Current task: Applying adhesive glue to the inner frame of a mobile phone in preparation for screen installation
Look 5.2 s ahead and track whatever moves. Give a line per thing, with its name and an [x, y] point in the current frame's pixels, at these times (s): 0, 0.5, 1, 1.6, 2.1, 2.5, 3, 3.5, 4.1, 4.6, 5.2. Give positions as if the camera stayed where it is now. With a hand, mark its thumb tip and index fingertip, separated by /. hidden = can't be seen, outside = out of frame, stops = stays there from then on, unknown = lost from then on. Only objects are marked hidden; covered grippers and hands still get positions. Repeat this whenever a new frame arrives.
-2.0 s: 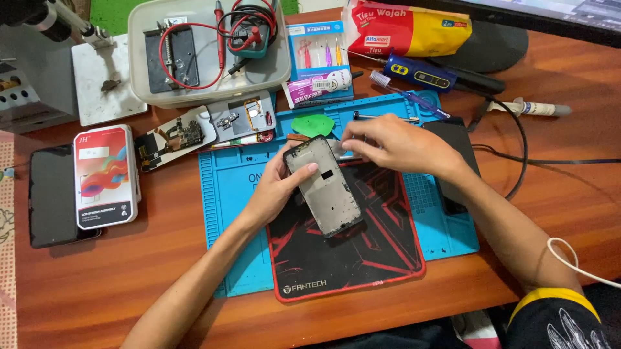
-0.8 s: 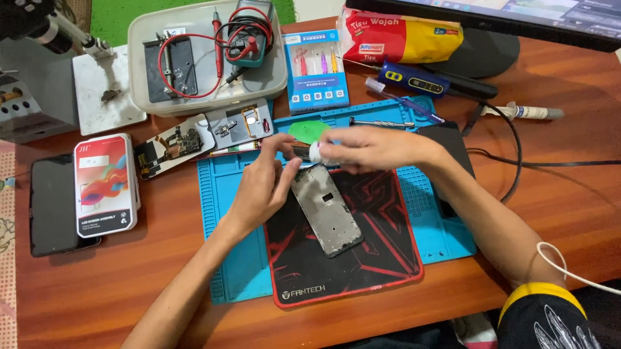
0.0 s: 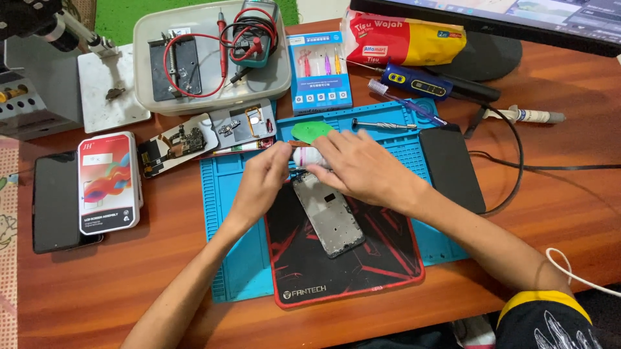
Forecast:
grey phone inner frame: [328, 212] [328, 212] [328, 212] [328, 212] [328, 210] [327, 210] [336, 221] [347, 226] [311, 206] [294, 198] [290, 203]
white and purple glue tube: [315, 158] [317, 163] [326, 159] [340, 132] [341, 143] [357, 126] [362, 110] [352, 111] [347, 87] [339, 166] [335, 166]
small black glue cap: hidden hidden [300, 161] [274, 155] hidden hidden hidden hidden hidden hidden [347, 138]
left hand: [288, 144]/[288, 174] [290, 149]/[279, 187] [298, 154]/[283, 199] [275, 137]/[267, 168] [307, 166]/[303, 172] [315, 195]/[291, 175] [312, 191]/[305, 182] [337, 193]/[335, 186] [287, 157]/[318, 169] [270, 153]/[309, 164] [277, 158]/[313, 169]
right hand: [309, 168]/[315, 151] [319, 174]/[316, 150] [335, 165]/[322, 143] [351, 140]/[347, 122] [327, 159]/[328, 148] [354, 140]/[360, 130] [347, 129]/[358, 113] [345, 132]/[339, 109] [350, 123]/[324, 98] [319, 167]/[324, 142] [329, 163]/[325, 148]

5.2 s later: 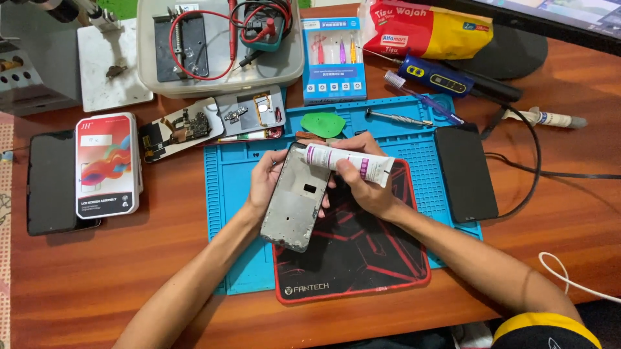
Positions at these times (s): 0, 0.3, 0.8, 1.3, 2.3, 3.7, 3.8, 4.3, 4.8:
grey phone inner frame: [297, 198] [298, 205] [306, 194] [304, 195] [334, 163] [339, 200] stops
white and purple glue tube: [348, 163] [364, 148] [358, 138] [361, 140] [444, 94] [344, 191] [343, 193] stops
left hand: [286, 150]/[323, 164] [292, 157]/[335, 162] [274, 146]/[311, 140] [288, 156]/[319, 146] [309, 167]/[324, 136] [304, 154]/[343, 162] [305, 155]/[343, 164] [305, 155]/[344, 165] [299, 152]/[345, 170]
right hand: [340, 159]/[337, 142] [362, 138]/[352, 129] [342, 142]/[352, 113] [354, 138]/[354, 116] [445, 90]/[445, 76] [338, 197]/[324, 185] [337, 201]/[324, 188] [338, 203]/[324, 192] [334, 203]/[319, 184]

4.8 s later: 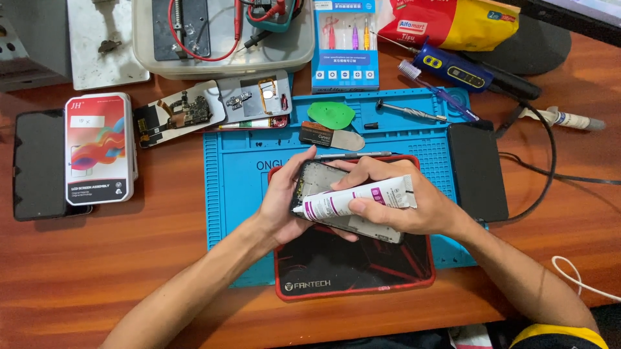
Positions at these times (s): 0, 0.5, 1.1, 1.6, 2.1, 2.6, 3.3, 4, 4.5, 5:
white and purple glue tube: [357, 199] [357, 198] [357, 198] [371, 166] [364, 170] [362, 171] [363, 172] [363, 173] [362, 175] [363, 179]
left hand: [309, 146]/[357, 167] [310, 145]/[357, 166] [309, 145]/[357, 166] [302, 144]/[347, 165] [305, 147]/[342, 166] [308, 147]/[343, 165] [309, 146]/[346, 163] [307, 148]/[347, 163] [305, 149]/[346, 164] [308, 146]/[352, 163]
right hand: [348, 204]/[332, 183] [350, 204]/[333, 183] [350, 204]/[334, 183] [364, 172]/[354, 148] [356, 174]/[348, 154] [353, 175]/[346, 154] [353, 177]/[347, 155] [352, 178]/[347, 158] [353, 181]/[345, 161] [353, 183]/[346, 167]

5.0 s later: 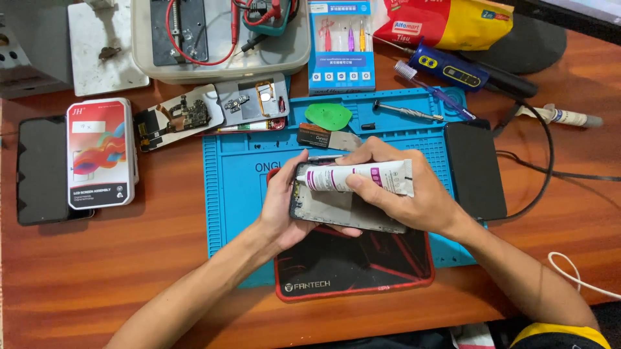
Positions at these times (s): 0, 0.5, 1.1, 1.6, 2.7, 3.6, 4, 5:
white and purple glue tube: [358, 178] [359, 179] [359, 182] [358, 184] [357, 190] [357, 194] stops
right hand: [349, 183]/[341, 167] [347, 186]/[338, 168] [347, 188]/[338, 168] [348, 189]/[337, 169] [350, 195]/[339, 177] [345, 200]/[336, 180] [347, 205]/[336, 187] [352, 205]/[341, 185]

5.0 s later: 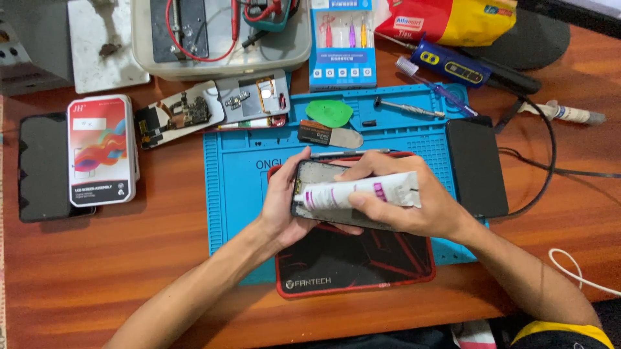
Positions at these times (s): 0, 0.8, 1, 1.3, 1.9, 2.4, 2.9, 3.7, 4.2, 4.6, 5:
grey phone inner frame: [349, 196] [332, 181] [332, 173] stops
white and purple glue tube: [360, 192] [406, 146] [374, 178] [363, 186] [365, 173] [365, 174] [364, 175] stops
left hand: [305, 147]/[355, 166] [295, 141]/[338, 141] [295, 138]/[332, 140] [298, 141]/[325, 136] [303, 146]/[335, 147] [304, 147]/[341, 144] [303, 147]/[340, 143] [303, 149]/[339, 149] stops
right hand: [353, 202]/[342, 182] [403, 145]/[396, 126] [364, 179]/[356, 162] [353, 188]/[345, 172] [356, 174]/[349, 158] [356, 175]/[348, 159] [356, 176]/[347, 160] [356, 178]/[346, 162] stops

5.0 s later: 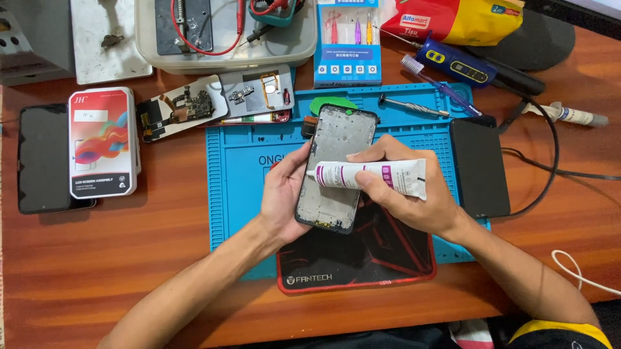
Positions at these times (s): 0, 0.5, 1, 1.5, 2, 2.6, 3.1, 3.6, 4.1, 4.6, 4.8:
white and purple glue tube: [369, 176] [368, 180] [367, 183] [366, 184] [366, 186] [366, 187] [365, 188] [364, 191] stops
right hand: [361, 178]/[352, 163] [358, 181]/[352, 166] [357, 185]/[350, 170] [356, 187]/[347, 171] [355, 189]/[346, 173] [354, 189]/[347, 175] [352, 193]/[347, 176] [352, 194]/[345, 179] [348, 198]/[343, 181] stops

